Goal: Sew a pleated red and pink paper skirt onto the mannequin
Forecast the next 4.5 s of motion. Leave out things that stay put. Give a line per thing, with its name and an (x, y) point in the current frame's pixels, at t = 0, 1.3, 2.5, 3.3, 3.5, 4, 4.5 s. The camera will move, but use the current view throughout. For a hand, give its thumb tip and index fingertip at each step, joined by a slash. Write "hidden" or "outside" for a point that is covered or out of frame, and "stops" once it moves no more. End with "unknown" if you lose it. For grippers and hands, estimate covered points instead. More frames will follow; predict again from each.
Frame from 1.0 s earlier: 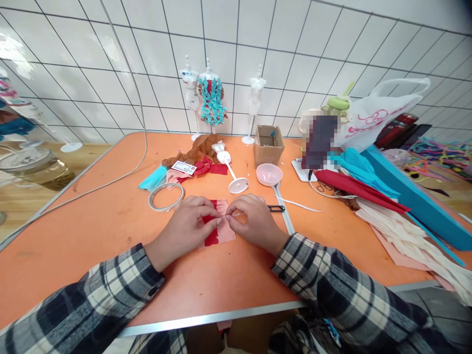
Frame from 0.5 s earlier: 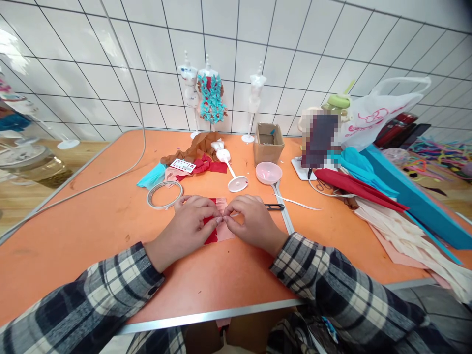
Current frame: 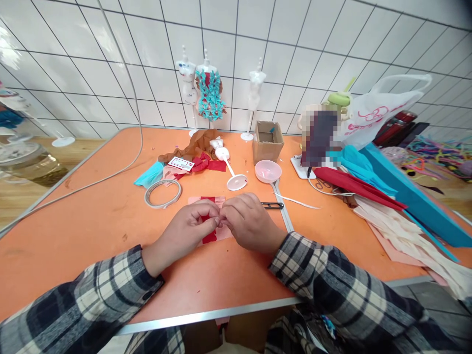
small piece of white tape: (221, 216) (219, 204) (221, 210) stops
thin white paper strip: (281, 205) (279, 194) (290, 204) stops
left hand: (220, 217)/(218, 229) (218, 208)/(223, 206) (222, 213)/(224, 216) stops
right hand: (224, 218)/(222, 218) (283, 199)/(282, 190) (234, 212)/(229, 203) (245, 195)/(249, 215) (246, 197)/(248, 209) (243, 202)/(244, 203) (244, 203)/(243, 204)

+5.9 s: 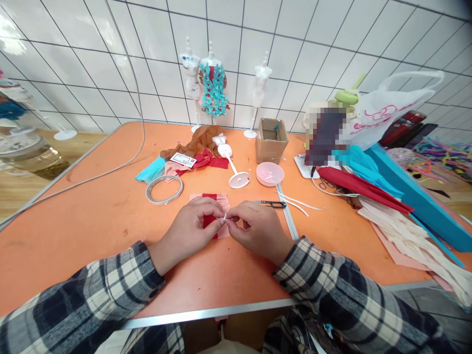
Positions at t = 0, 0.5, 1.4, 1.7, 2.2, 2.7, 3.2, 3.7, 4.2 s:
left hand: (224, 218)/(225, 223) (226, 218)/(229, 221) (225, 212)/(230, 215) (225, 214)/(228, 219) (227, 215)/(230, 218) (221, 218)/(229, 219) (225, 216)/(230, 217) (228, 217)/(232, 218) (222, 215)/(224, 220)
right hand: (229, 221)/(227, 223) (230, 217)/(231, 221) (231, 216)/(223, 208) (231, 216)/(225, 213) (231, 213)/(229, 214) (230, 215)/(225, 214) (230, 216)/(229, 213) (232, 216)/(232, 219) (231, 223)/(226, 221)

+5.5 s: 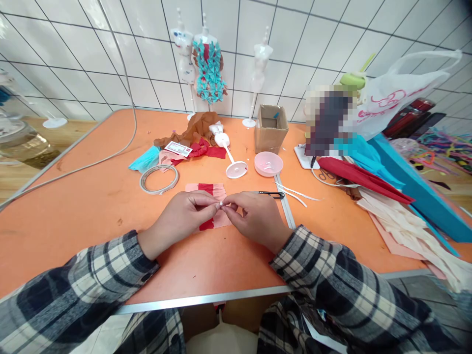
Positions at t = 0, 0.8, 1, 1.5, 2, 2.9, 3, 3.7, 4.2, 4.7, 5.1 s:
left hand: (219, 206)/(222, 213) (218, 206)/(219, 215) (219, 207)/(219, 216) (218, 208)/(219, 217) (220, 211)/(221, 218) (216, 212)/(224, 217) (216, 215)/(225, 219) (215, 207)/(225, 210) (211, 196)/(224, 192) (214, 201)/(226, 197) (210, 200)/(221, 185)
right hand: (224, 208)/(224, 205) (226, 205)/(223, 202) (225, 208)/(222, 209) (227, 205)/(222, 204) (227, 209)/(225, 211) (280, 119)/(275, 117) (281, 124)/(274, 118) (272, 123)/(268, 122) (221, 199)/(216, 187) (225, 193)/(222, 188) (224, 195)/(215, 187)

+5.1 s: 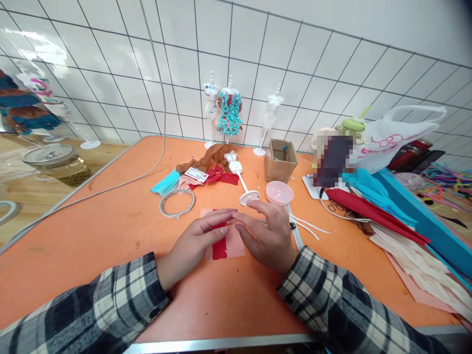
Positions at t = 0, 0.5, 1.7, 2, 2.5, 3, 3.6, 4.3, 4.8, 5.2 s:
left hand: (230, 228)/(239, 214) (232, 233)/(244, 220) (231, 239)/(240, 230) (232, 239)/(238, 235) stops
right hand: (242, 224)/(236, 217) (242, 221)/(238, 219) (241, 221)/(237, 223) (243, 228)/(240, 232) (242, 228)/(238, 229) (243, 230)/(238, 231) (245, 231)/(238, 232) (245, 229)/(237, 230) (243, 234)/(242, 236) (249, 227)/(242, 227)

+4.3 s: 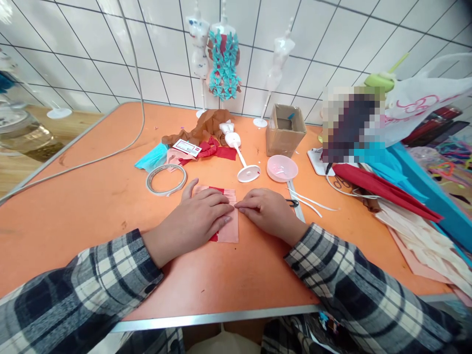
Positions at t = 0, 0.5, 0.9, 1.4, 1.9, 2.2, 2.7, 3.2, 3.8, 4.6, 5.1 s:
left hand: (229, 216)/(233, 212) (231, 221)/(234, 214) (230, 218)/(235, 214) (228, 210)/(229, 212) (224, 208)/(227, 209) (224, 208)/(226, 210) (222, 208)/(224, 210) (222, 208)/(223, 210) (225, 205)/(223, 208) (224, 204)/(230, 209) (224, 203)/(233, 206)

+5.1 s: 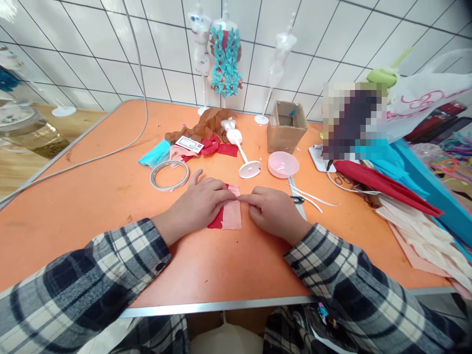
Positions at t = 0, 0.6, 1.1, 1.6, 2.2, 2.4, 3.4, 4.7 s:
red and pink pleated paper skirt: (223, 209) (223, 209) (223, 209) (223, 209) (220, 210) (216, 213) (232, 221) (228, 219)
left hand: (226, 198)/(235, 201) (227, 199)/(235, 197) (219, 201)/(220, 193) (214, 200)/(213, 198) (231, 200)/(225, 197) (229, 194)/(224, 186) (230, 194)/(223, 197) (217, 199)/(218, 169)
right hand: (252, 206)/(238, 201) (255, 200)/(240, 197) (247, 199)/(238, 196) (238, 202)/(237, 203) (240, 193)/(241, 189) (235, 193)/(236, 193) (232, 198)/(230, 190) (236, 195)/(237, 195)

